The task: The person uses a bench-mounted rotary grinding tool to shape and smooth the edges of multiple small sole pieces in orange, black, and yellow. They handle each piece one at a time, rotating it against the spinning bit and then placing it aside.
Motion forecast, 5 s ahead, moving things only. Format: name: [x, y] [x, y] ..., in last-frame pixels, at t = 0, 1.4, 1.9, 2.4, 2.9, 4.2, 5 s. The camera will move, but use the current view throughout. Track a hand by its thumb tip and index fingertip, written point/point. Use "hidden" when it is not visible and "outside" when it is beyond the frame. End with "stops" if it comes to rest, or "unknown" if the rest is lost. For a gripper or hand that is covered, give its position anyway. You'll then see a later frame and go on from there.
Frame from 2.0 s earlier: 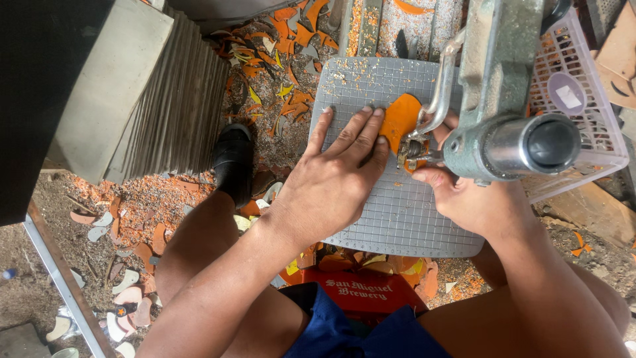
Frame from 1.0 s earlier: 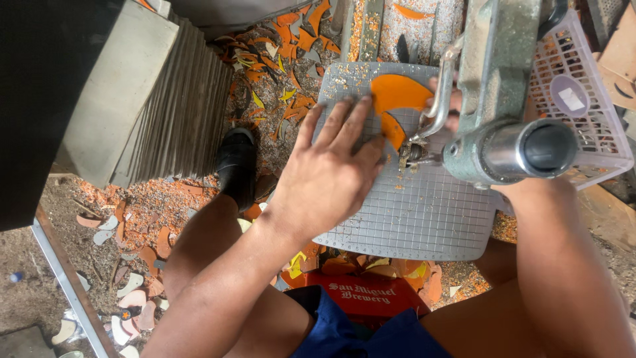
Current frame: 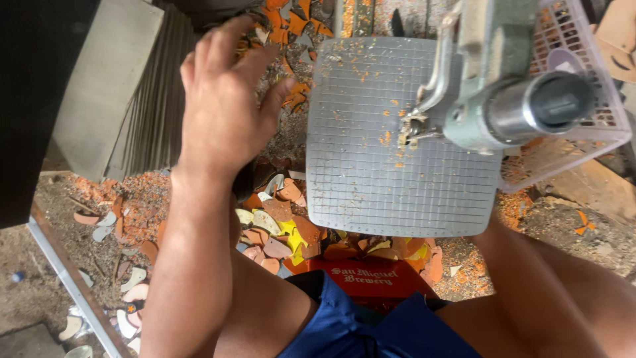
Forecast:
yellow sole piece: hidden [348, 277] [415, 175] [408, 176] [408, 174] [413, 166] [418, 163]
left hand: [288, 82]/[271, 44] [309, 111]/[302, 86] [384, 219]/[395, 169] [393, 227]/[383, 178] [392, 215]/[381, 167] [410, 208]/[391, 163] [422, 195]/[398, 156]
right hand: [452, 178]/[462, 171] [393, 297]/[371, 283] [457, 193]/[460, 167] [410, 213]/[419, 178] [402, 211]/[416, 179] [427, 199]/[427, 174] [442, 189]/[428, 161]

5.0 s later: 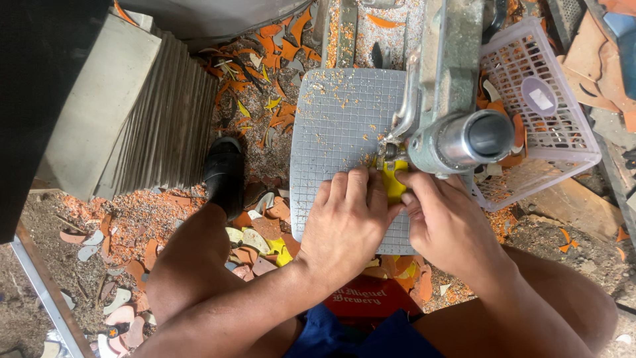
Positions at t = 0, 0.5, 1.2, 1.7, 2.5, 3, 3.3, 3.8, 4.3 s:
yellow sole piece: [394, 181] [392, 176] [389, 160] [387, 149] [385, 131] [382, 127] [381, 124] [402, 91] [505, 88]
thin yellow offcut: hidden hidden hidden hidden hidden hidden hidden [380, 143] [332, 94]
left hand: [397, 211]/[374, 174] [372, 226]/[374, 152] [376, 225]/[370, 148] [378, 220]/[368, 142] [382, 213]/[368, 136] [382, 210]/[363, 133] [383, 208]/[362, 130] [348, 158]/[381, 124] [314, 98]/[317, 84]
right hand: [417, 206]/[403, 180] [383, 202]/[397, 188] [402, 190]/[403, 178] [407, 179]/[405, 160] [407, 169]/[415, 140] [407, 160]/[419, 129] [414, 154]/[420, 130] [437, 145]/[449, 124] [493, 111]/[524, 86]

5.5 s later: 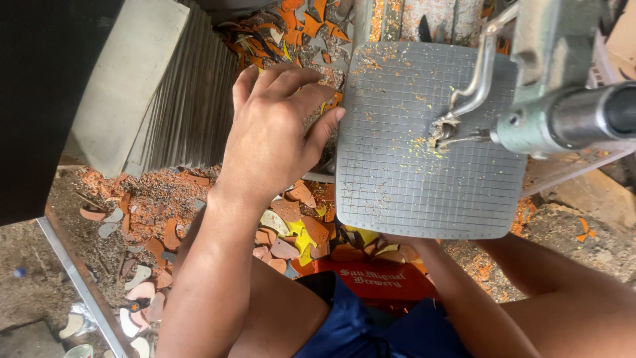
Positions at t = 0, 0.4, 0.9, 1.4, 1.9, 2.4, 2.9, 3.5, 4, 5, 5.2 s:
yellow sole piece: hidden [427, 270] [480, 190] [434, 185] [430, 180] [430, 179] [434, 178] [439, 174] [444, 173] [450, 168] [443, 165]
left hand: [339, 116]/[329, 94] [351, 111]/[342, 92] [399, 162]/[398, 144] [424, 226]/[421, 182] [416, 214]/[415, 179] [418, 213]/[414, 178] [419, 216]/[417, 176] [429, 213]/[425, 174] [439, 212]/[434, 174] [461, 201]/[445, 157] [413, 190]/[428, 158]
right hand: [379, 223]/[376, 216] [462, 281]/[437, 253] [514, 218]/[520, 170] [438, 220]/[460, 180] [434, 213]/[454, 176] [431, 212]/[453, 175] [435, 210]/[453, 176] [446, 201]/[456, 173] [451, 199]/[461, 172] [463, 184]/[467, 154] [460, 194]/[465, 168]

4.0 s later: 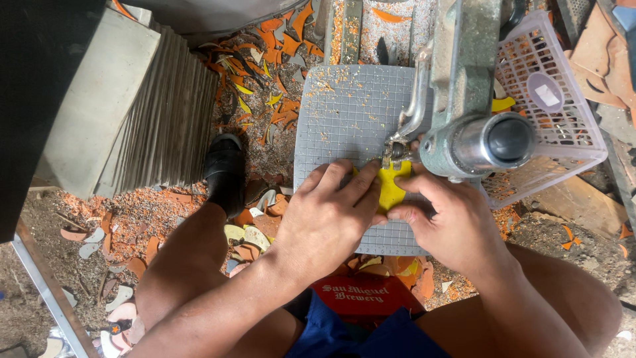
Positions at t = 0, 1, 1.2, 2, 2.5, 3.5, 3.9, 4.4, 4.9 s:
yellow sole piece: [394, 184] [399, 179] [392, 176] [391, 168] [391, 161] [386, 131] [382, 124] [388, 103] [409, 89]
rounded yellow offcut: hidden hidden hidden hidden hidden hidden hidden [375, 122] [267, 20]
left hand: [380, 223]/[372, 186] [400, 212]/[383, 170] [355, 202]/[367, 171] [349, 173]/[362, 168] [351, 170]/[359, 164] [361, 167]/[366, 158] [364, 166]/[369, 155] [367, 147]/[364, 138] [278, 61]/[249, 14]
right hand: [399, 209]/[404, 183] [407, 195]/[408, 166] [403, 205]/[408, 179] [400, 196]/[405, 182] [401, 186]/[407, 172] [407, 163]/[419, 133] [420, 154]/[425, 128] [419, 140]/[430, 124] [468, 125]/[478, 120]

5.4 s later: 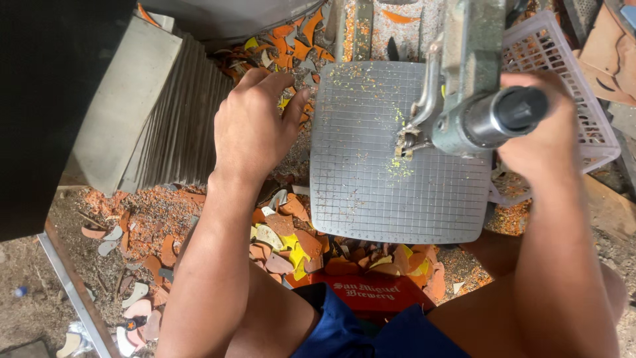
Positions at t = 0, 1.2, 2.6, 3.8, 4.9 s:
orange sole piece: hidden hidden [442, 189] [409, 184] [409, 176]
left hand: [305, 94]/[288, 82] [293, 118]/[278, 105] [320, 125]/[309, 118] [388, 217]/[372, 207] [395, 210]/[382, 197]
right hand: [492, 118]/[501, 90] [349, 251]/[352, 247] [466, 217]/[465, 196] [426, 202]/[414, 181] [429, 186]/[421, 173]

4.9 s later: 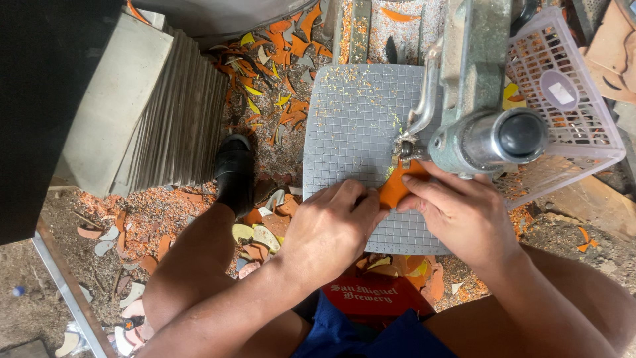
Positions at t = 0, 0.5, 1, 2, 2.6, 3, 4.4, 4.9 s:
orange sole piece: [399, 185] [400, 181] [403, 178] [409, 163] [407, 160] [404, 155] [396, 120] [387, 106]
left hand: [384, 220]/[370, 207] [391, 214]/[376, 204] [398, 209]/[381, 202] [410, 195]/[393, 193] [378, 197]/[379, 145] [377, 173]/[384, 143] [375, 171]/[376, 134] [373, 152]/[375, 124]
right hand: [421, 194]/[412, 181] [425, 183]/[414, 172] [421, 183]/[420, 163] [435, 159]/[445, 145] [396, 201]/[420, 177] [396, 194]/[422, 190] [409, 174]/[421, 126] [429, 145]/[432, 135]

